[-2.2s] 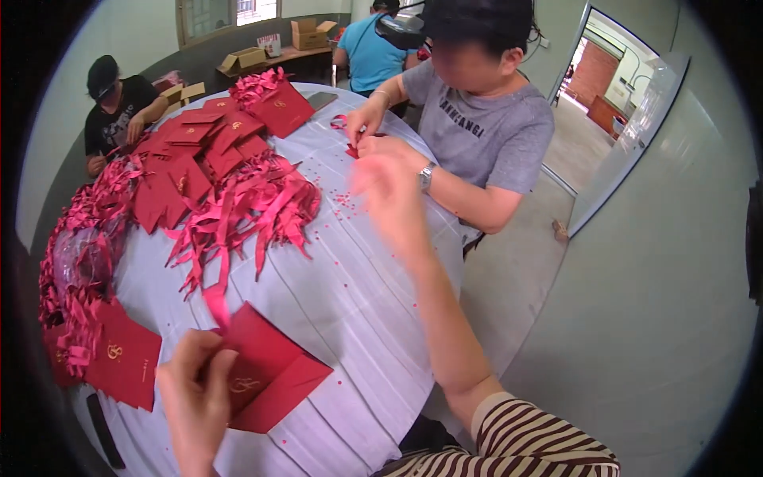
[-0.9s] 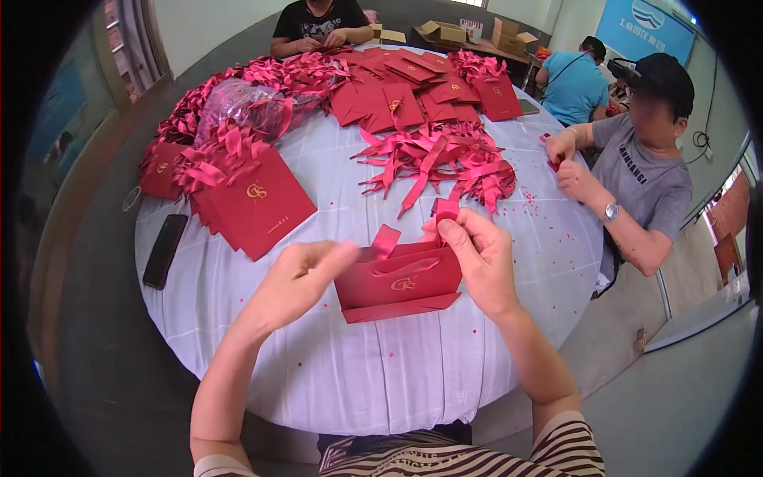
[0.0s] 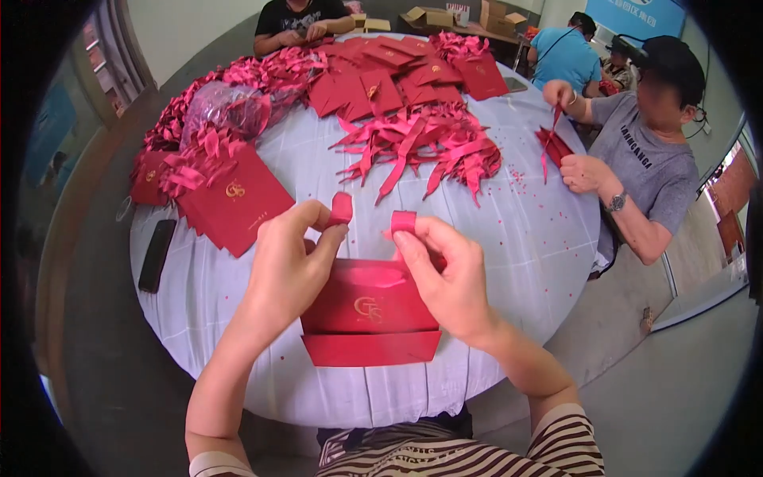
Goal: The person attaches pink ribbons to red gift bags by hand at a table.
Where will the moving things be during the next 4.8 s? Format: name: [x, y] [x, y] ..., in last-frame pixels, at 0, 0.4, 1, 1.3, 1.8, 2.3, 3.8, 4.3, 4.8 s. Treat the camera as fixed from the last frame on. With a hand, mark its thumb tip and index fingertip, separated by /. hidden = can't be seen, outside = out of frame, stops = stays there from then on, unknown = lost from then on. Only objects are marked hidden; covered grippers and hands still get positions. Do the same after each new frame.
red gift bag with gold logo: [371, 312] [370, 323] [373, 338] [370, 337] [371, 334] [374, 331] [375, 326] [370, 331] [364, 322]
pink satin ribbon: [399, 224] [379, 247] [387, 240] [341, 264] [333, 266] [333, 266] [367, 270] [363, 281] [348, 271]
left hand: [340, 228]/[334, 226] [389, 331]/[380, 280] [407, 372]/[393, 303] [409, 373]/[398, 301] [403, 374]/[392, 303] [403, 370]/[394, 299] [361, 331]/[337, 282] [386, 378]/[365, 327] [387, 371]/[363, 313]
right hand: [403, 236]/[397, 238] [405, 234]/[407, 217] [318, 267]/[327, 253] [336, 239]/[345, 232] [333, 230]/[343, 210] [537, 69]/[570, 50] [393, 321]/[386, 279] [429, 336]/[440, 300] [410, 354]/[419, 308]

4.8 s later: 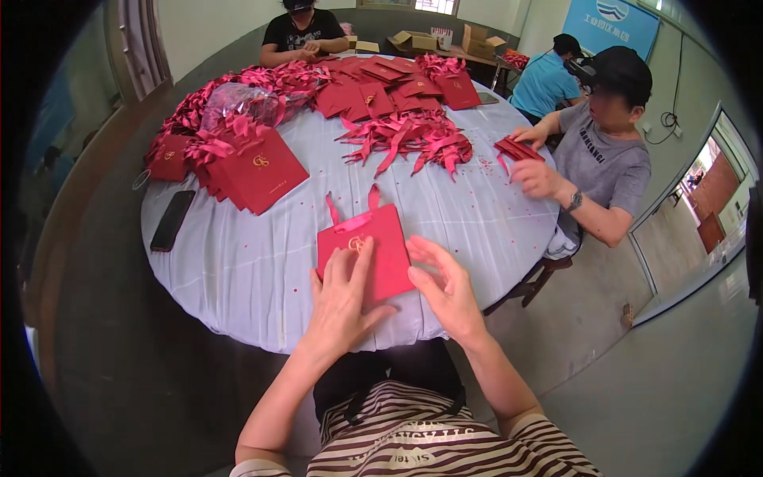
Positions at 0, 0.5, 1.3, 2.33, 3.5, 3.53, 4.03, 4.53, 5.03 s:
red gift bag with gold logo: [367, 254] [351, 257] [373, 276] [376, 235] [394, 221] [392, 219] [377, 218] [384, 226] [378, 230]
pink satin ribbon: [353, 222] [397, 218] [400, 225] [404, 221] [354, 184] [358, 184] [422, 174] stops
pink satin ribbon: hidden hidden hidden [397, 141] [417, 190] [416, 193] [413, 206] [396, 192] [399, 222]
left hand: [385, 304]/[368, 243] [350, 271]/[369, 264] [340, 245]/[341, 229] [334, 227]/[335, 211] [353, 202]/[366, 183] [354, 201]/[369, 181] [342, 200]/[352, 190] [349, 198]/[356, 192] [354, 200]/[361, 194]
right hand: [406, 272]/[411, 240] [403, 261]/[413, 237] [424, 220]/[422, 202] [395, 146]/[393, 143] [406, 191]/[407, 182] [405, 191]/[407, 182] [399, 208]/[398, 200] [396, 194]/[394, 196] [378, 213]/[382, 218]

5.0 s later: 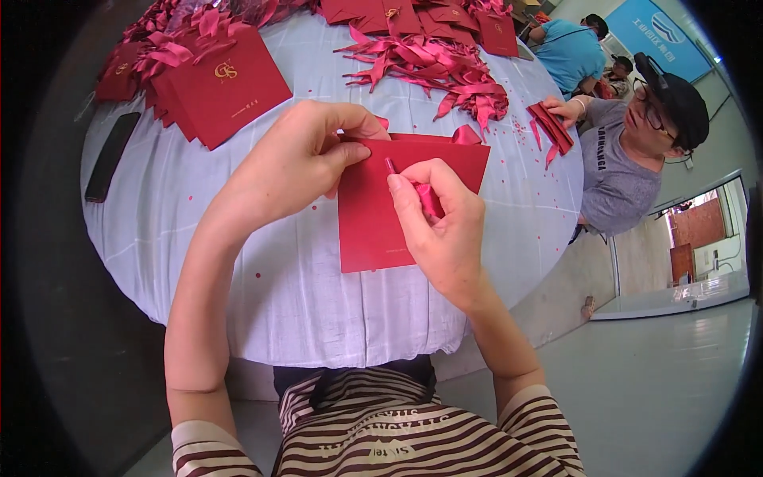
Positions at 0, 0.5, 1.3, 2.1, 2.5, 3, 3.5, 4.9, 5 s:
red gift bag with gold logo: [391, 205] [406, 211] [411, 224] [433, 229] [428, 231] [422, 251] [433, 241] [435, 254] [435, 251]
pink satin ribbon: [465, 135] [486, 150] [401, 140] hidden hidden hidden hidden [473, 183] [474, 180]
pink satin ribbon: [426, 199] [438, 208] [425, 183] [449, 261] [450, 260] [450, 272] [444, 263] [437, 230] [436, 228]
left hand: [362, 152]/[375, 143] [376, 178]/[393, 158] [387, 193]/[408, 171] [396, 222]/[386, 195] [392, 212]/[382, 184] [389, 211]/[385, 181] [405, 212]/[392, 184] [397, 220]/[405, 192] [398, 221]/[406, 192]
right hand: [396, 178]/[400, 186] [403, 191]/[407, 200] [417, 189]/[427, 176] [417, 187]/[401, 190] [414, 192]/[398, 191] [408, 181]/[399, 183] [421, 180]/[409, 182] [378, 110]/[374, 118] [375, 107]/[370, 115]

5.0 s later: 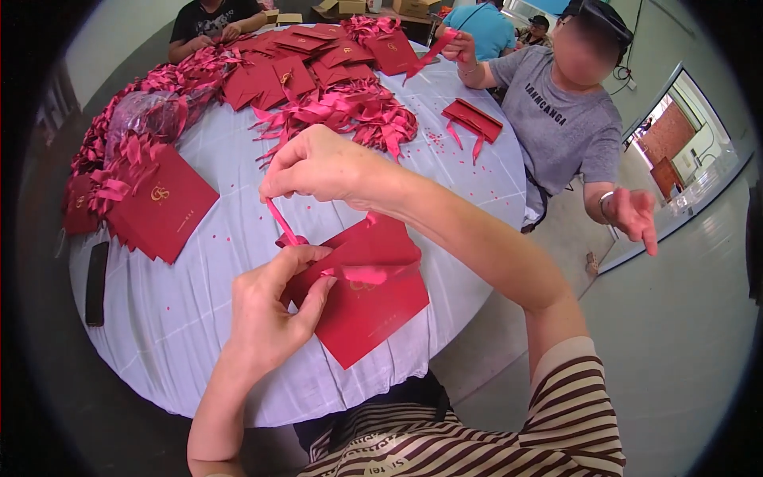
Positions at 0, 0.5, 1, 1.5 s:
red gift bag with gold logo: [361, 295] [357, 293] [357, 286] [334, 291]
pink satin ribbon: [373, 219] [369, 220] [371, 211] [341, 211]
pink satin ribbon: [358, 274] [333, 279] [345, 254] [321, 238]
left hand: [320, 280]/[316, 255] [321, 283]/[316, 257] [315, 263]/[312, 252] [290, 248]/[291, 244]
right hand: [265, 195]/[268, 201] [237, 174]/[239, 179] [262, 163]/[265, 169] [355, 232]/[364, 225]

